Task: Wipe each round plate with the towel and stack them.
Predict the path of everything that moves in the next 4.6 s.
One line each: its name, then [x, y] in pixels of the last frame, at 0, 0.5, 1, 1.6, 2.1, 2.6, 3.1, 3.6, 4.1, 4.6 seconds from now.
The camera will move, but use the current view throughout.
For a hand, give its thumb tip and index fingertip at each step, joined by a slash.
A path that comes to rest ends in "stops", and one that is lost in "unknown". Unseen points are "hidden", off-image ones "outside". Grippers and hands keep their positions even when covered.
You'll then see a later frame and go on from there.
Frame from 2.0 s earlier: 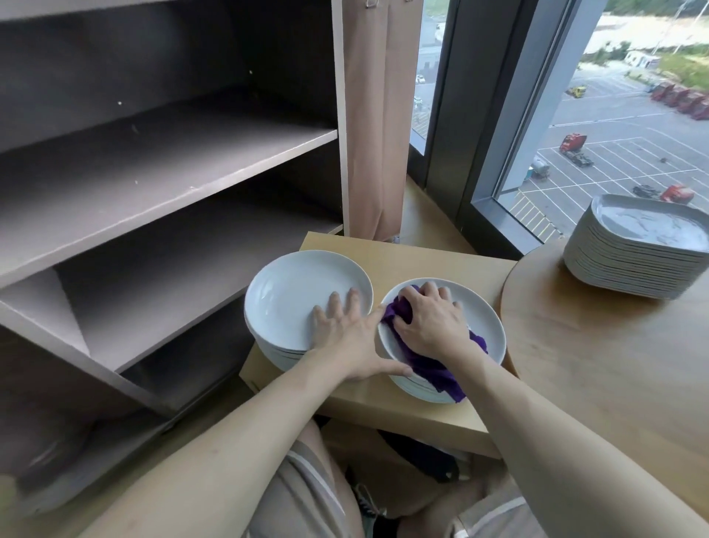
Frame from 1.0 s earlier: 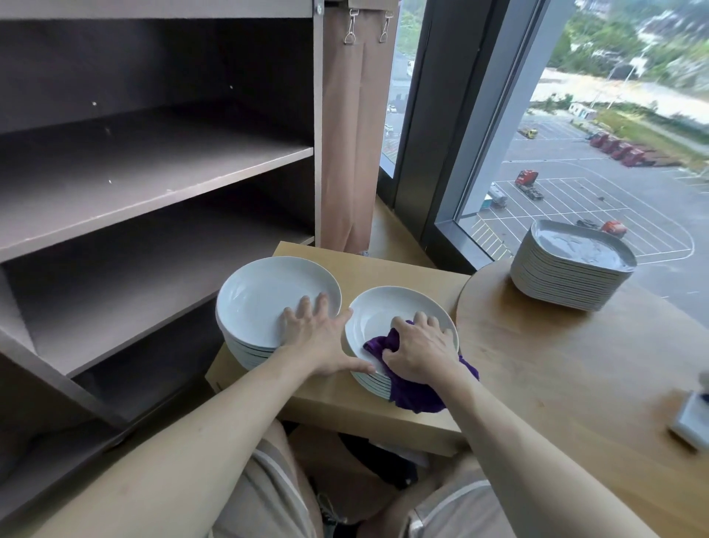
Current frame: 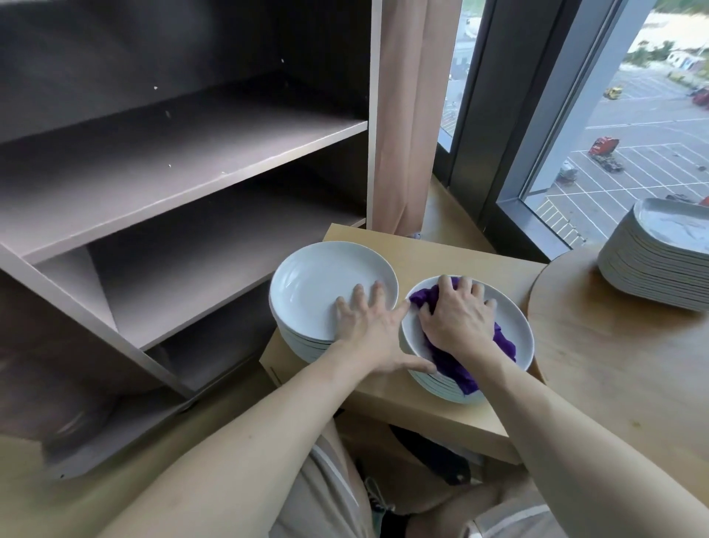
purple towel: [456, 342] [476, 375] [466, 383] [496, 389] [506, 377] [502, 381] [496, 392] [493, 390] [488, 400] [442, 365]
round white plate: [468, 329] [468, 329] [468, 329] [468, 329] [470, 326] [430, 273] [344, 284] [337, 283] stops
left hand: [434, 366]/[405, 296] [436, 367]/[406, 295] [440, 370]/[406, 296] [432, 378]/[422, 336] [392, 358]/[405, 372] [373, 290]/[377, 311] [299, 338]/[324, 332] [378, 357]/[380, 304] [422, 353]/[406, 315] [417, 351]/[404, 312]
right hand: [424, 300]/[441, 292] [440, 340]/[468, 320] [438, 362]/[454, 335] [480, 382]/[491, 341] [495, 375]/[512, 335] [491, 377]/[506, 335] [488, 384]/[498, 345] [484, 380]/[492, 340] [464, 349]/[468, 357] [413, 324]/[418, 311]

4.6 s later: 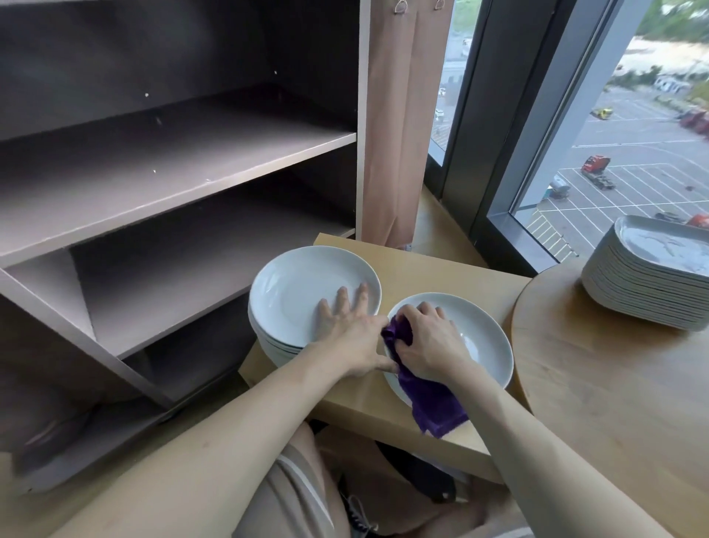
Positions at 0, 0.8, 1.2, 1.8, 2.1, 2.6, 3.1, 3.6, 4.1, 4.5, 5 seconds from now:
purple towel: [423, 379] [481, 375] [445, 396] [436, 355] [447, 347] [474, 379] [438, 369] [440, 349] [473, 367] [457, 382] [435, 356]
left hand: [398, 364]/[387, 324] [399, 368]/[386, 321] [399, 368]/[385, 321] [399, 364]/[393, 301] [399, 367]/[389, 325] [398, 368]/[388, 323] [397, 366]/[389, 324] [400, 365]/[396, 307] [398, 368]/[389, 321] stops
right hand: [396, 337]/[401, 324] [453, 343]/[453, 329] [417, 352]/[416, 354] [402, 314]/[411, 308] [413, 313]/[425, 305] [440, 341]/[449, 338] [394, 338]/[401, 328] [402, 323]/[412, 311] [438, 333]/[450, 328] [420, 360]/[430, 352] [396, 333]/[407, 325]

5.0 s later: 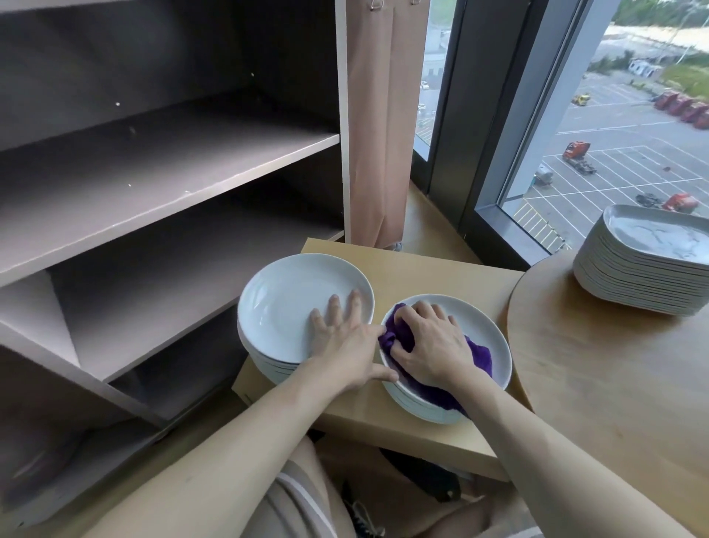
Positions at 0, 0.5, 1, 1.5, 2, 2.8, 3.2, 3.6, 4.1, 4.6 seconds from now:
purple towel: [432, 359] [461, 359] [460, 394] [433, 379] [441, 360] [459, 388] [473, 415] [471, 419] [478, 427] [477, 430]
left hand: [396, 373]/[384, 328] [396, 375]/[381, 330] [397, 374]/[379, 328] [394, 384]/[379, 329] [396, 383]/[382, 328] [395, 383]/[378, 329] [396, 385]/[385, 318] [397, 381]/[386, 290] [385, 376]/[399, 380] [383, 385]/[399, 392]
right hand: [391, 339]/[402, 329] [428, 318]/[444, 310] [421, 366]/[435, 351] [393, 343]/[405, 334] [409, 317]/[423, 309] [440, 372]/[450, 340] [460, 402]/[474, 365] [453, 439]/[477, 373] [463, 428]/[475, 373] [460, 428]/[476, 376]

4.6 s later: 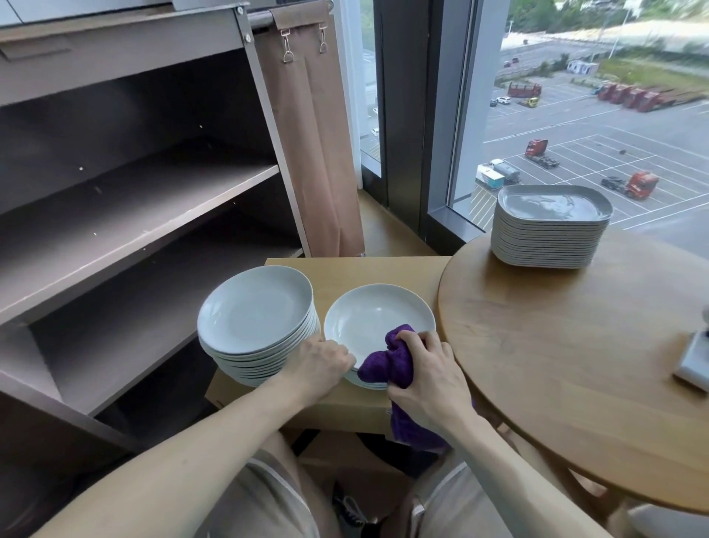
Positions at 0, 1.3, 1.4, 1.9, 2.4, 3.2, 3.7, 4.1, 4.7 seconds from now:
purple towel: [403, 382] [405, 377] [402, 380] [399, 395] [404, 384] [397, 359] [394, 359] [381, 355] [391, 333]
round white plate: [380, 331] [327, 280] [314, 273] [257, 306] stops
left hand: [326, 361]/[343, 367] [285, 300]/[291, 314] [272, 305]/[279, 316] [243, 354]/[243, 350] [282, 353]/[272, 337] [338, 351]/[336, 302] [340, 357]/[320, 341] stops
right hand: [389, 383]/[398, 338] [389, 373]/[404, 329] [387, 378]/[400, 333] [385, 391]/[396, 346] [387, 374]/[395, 333] [368, 338]/[374, 328] [359, 355]/[364, 329] [342, 343]/[352, 319] [362, 312]/[366, 299]

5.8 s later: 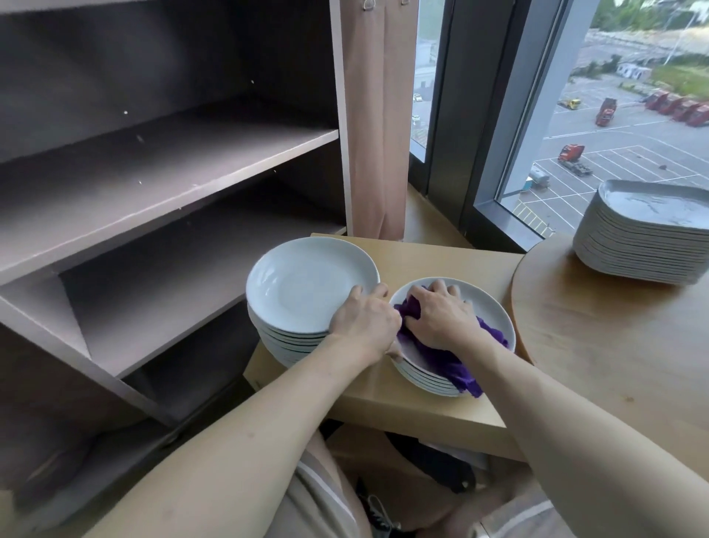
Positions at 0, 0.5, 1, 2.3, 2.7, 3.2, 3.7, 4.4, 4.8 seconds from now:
purple towel: [445, 342] [491, 342] [458, 374] [446, 377] [436, 342] [471, 340] [466, 362] [440, 343] [466, 333]
left hand: [402, 345]/[380, 322] [404, 351]/[377, 324] [406, 352]/[379, 326] [405, 352]/[382, 332] [406, 350]/[381, 333] [408, 354]/[383, 329] [411, 357]/[387, 330] [409, 351]/[385, 327] [405, 349]/[380, 326]
right hand: [404, 312]/[411, 301] [454, 313]/[457, 305] [418, 347]/[418, 336] [413, 344]/[415, 331] [404, 313]/[411, 295] [438, 308]/[451, 290] [438, 344]/[447, 325] [403, 312]/[417, 292] [437, 301]/[454, 286]

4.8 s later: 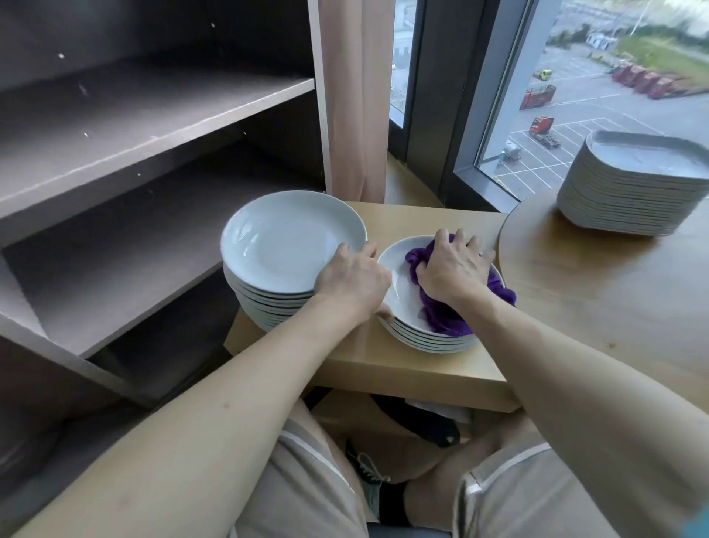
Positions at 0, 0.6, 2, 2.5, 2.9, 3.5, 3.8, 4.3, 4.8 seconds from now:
purple towel: [454, 291] [440, 331] [465, 347] [480, 328] [480, 332] [479, 332] [476, 335] [477, 339] [488, 326]
round white plate: [436, 285] [436, 285] [441, 285] [438, 266] [445, 247] [336, 207] [300, 237] [298, 238] [295, 238]
left hand: [394, 308]/[367, 286] [398, 314]/[368, 285] [396, 308]/[365, 291] [420, 285]/[389, 272] [418, 262]/[411, 243] [322, 237]/[293, 216] [299, 277]/[263, 274] [327, 281]/[295, 281] [416, 321]/[365, 289]
right hand: [425, 260]/[441, 244] [417, 311]/[425, 292] [458, 345]/[458, 295] [474, 322]/[480, 269] [472, 323]/[475, 272] [472, 326]/[472, 274] [470, 328]/[469, 277] [469, 332]/[468, 284] [484, 316]/[483, 272]

